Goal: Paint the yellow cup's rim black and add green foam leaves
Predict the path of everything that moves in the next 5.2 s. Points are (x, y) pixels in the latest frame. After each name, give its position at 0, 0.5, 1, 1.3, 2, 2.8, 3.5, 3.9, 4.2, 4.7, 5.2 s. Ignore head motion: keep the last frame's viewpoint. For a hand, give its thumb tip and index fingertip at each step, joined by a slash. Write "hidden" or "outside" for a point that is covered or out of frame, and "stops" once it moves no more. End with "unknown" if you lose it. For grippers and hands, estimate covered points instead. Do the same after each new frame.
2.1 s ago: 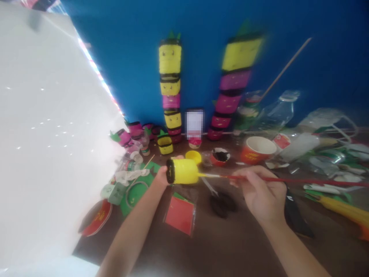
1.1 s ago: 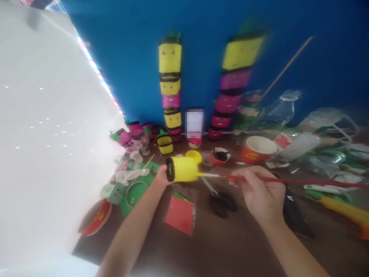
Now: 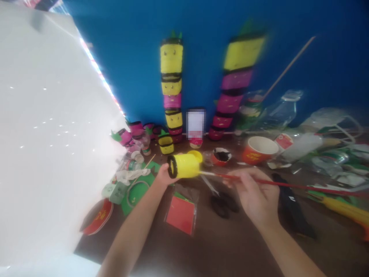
yellow cup with black rim: (184, 165) (185, 163) (185, 163) (185, 164) (186, 163) (181, 162) (181, 161) (181, 160) (180, 158) stops
long red paintbrush: (271, 183) (269, 182) (271, 182) (270, 182) (271, 182) (269, 181) (269, 182) (266, 195) (259, 204) (259, 205) (260, 200)
right hand: (240, 172)/(236, 175) (235, 171)/(231, 173) (237, 171)/(233, 174) (236, 172)/(232, 174) (240, 170)/(235, 173) (238, 169)/(236, 172) (239, 169)/(236, 173) (234, 175)/(232, 177) (225, 180)/(225, 183) (226, 181)/(225, 183) (225, 177)/(226, 177)

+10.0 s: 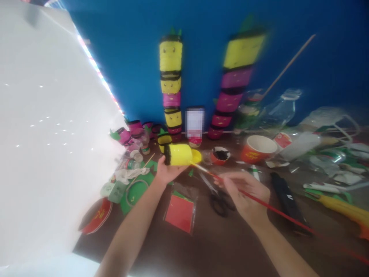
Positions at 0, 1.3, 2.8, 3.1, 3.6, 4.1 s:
long red paintbrush: (257, 199) (265, 196) (265, 195) (262, 199) stops
right hand: (223, 176)/(222, 178) (230, 173)/(231, 175) (233, 174)/(233, 175) (226, 177)/(228, 179) (226, 180)/(227, 182) (227, 178)/(228, 179)

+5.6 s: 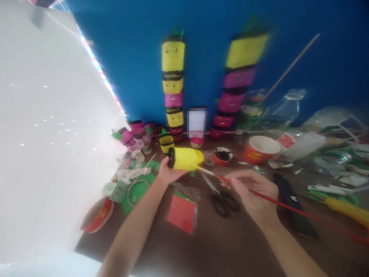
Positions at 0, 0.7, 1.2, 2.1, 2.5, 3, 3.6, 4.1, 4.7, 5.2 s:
right hand: (230, 177)/(231, 179) (229, 177)/(230, 178) (231, 176)/(233, 178) (223, 180)/(223, 179) (225, 181)/(224, 183) (226, 181)/(226, 182) (228, 173)/(228, 176) (227, 175)/(227, 176) (228, 174)/(228, 176) (224, 177)/(223, 178)

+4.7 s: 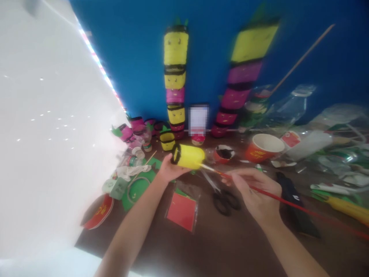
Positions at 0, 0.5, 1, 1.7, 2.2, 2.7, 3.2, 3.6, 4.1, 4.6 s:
yellow cup with black rim: (187, 156) (184, 154) (183, 152) stops
long red paintbrush: (266, 193) (261, 196) (255, 200) (255, 199) (254, 196) (256, 195) stops
right hand: (231, 172)/(231, 175) (227, 175)/(227, 177) (223, 178)/(221, 178) (220, 177)/(219, 177) (220, 178)/(219, 177) (221, 175)/(221, 175) stops

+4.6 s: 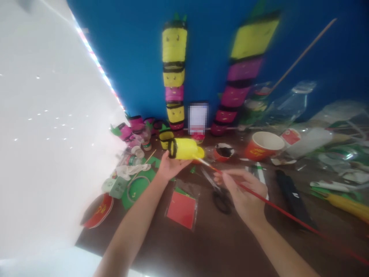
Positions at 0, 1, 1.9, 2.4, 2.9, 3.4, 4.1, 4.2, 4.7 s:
yellow cup with black rim: (183, 148) (184, 150) (186, 152) (186, 152) (182, 149) (181, 148) (187, 168) (188, 171) (192, 167)
long red paintbrush: (255, 195) (257, 193) (259, 191) (259, 191) (260, 193) (256, 194) (282, 174) (278, 174) (302, 186)
left hand: (170, 149)/(183, 146) (172, 150)/(185, 147) (172, 150)/(186, 147) (172, 151)/(186, 147) (169, 148)/(183, 145) (169, 149)/(183, 145) (171, 165)/(185, 155) (171, 167)/(187, 155) (174, 170)/(186, 149)
right hand: (221, 172)/(221, 173) (223, 171)/(223, 173) (225, 171)/(226, 172) (225, 171)/(225, 173) (224, 170)/(225, 172) (222, 171)/(223, 173) (244, 166)/(244, 168) (240, 166)/(241, 170) (267, 175)/(268, 176)

